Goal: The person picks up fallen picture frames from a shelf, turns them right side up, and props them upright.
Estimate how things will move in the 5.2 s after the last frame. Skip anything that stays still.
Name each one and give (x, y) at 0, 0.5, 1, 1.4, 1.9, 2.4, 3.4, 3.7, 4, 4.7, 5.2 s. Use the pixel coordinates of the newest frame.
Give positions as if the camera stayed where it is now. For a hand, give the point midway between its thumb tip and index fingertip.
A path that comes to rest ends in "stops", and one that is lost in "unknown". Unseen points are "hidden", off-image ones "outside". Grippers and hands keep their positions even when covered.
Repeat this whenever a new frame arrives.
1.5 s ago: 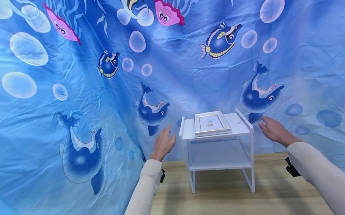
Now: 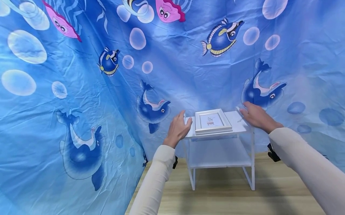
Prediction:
left hand: (186, 114) (191, 111) (193, 112) (194, 113) (196, 116) (196, 117) (197, 124) (198, 124) (197, 123) (196, 120) (196, 115)
right hand: (240, 106) (231, 106) (226, 108) (225, 110) (222, 113) (220, 115) (221, 116) (222, 116) (222, 116) (222, 116) (222, 113)

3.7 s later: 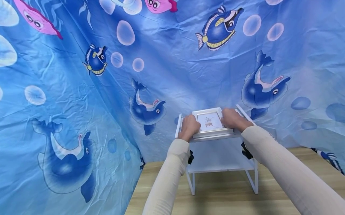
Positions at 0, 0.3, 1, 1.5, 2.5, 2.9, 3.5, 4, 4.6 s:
white picture frame: (210, 122) (210, 122) (210, 120) (210, 116) (210, 114) (211, 113) (209, 113) stops
left hand: (194, 126) (194, 125) (193, 122) (193, 116) (192, 112) (192, 111) (192, 113) (189, 110) (188, 110)
right hand: (221, 116) (221, 117) (221, 116) (221, 113) (222, 107) (222, 106) stops

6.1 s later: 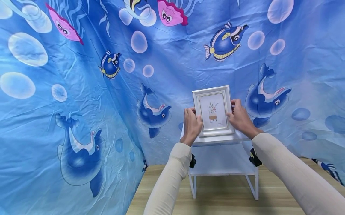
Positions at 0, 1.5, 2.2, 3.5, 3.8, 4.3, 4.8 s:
right hand: (227, 107) (228, 95) (192, 95) (187, 97) (190, 95) stops

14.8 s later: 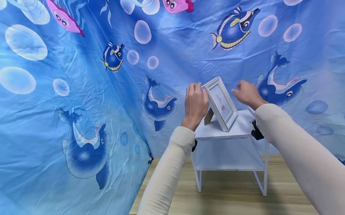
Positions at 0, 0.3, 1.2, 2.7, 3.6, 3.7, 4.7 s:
left hand: (201, 86) (206, 81) (207, 84) (208, 83) (206, 85) stops
right hand: (233, 87) (238, 103) (234, 110) (235, 109) (236, 112) (237, 112) (239, 113)

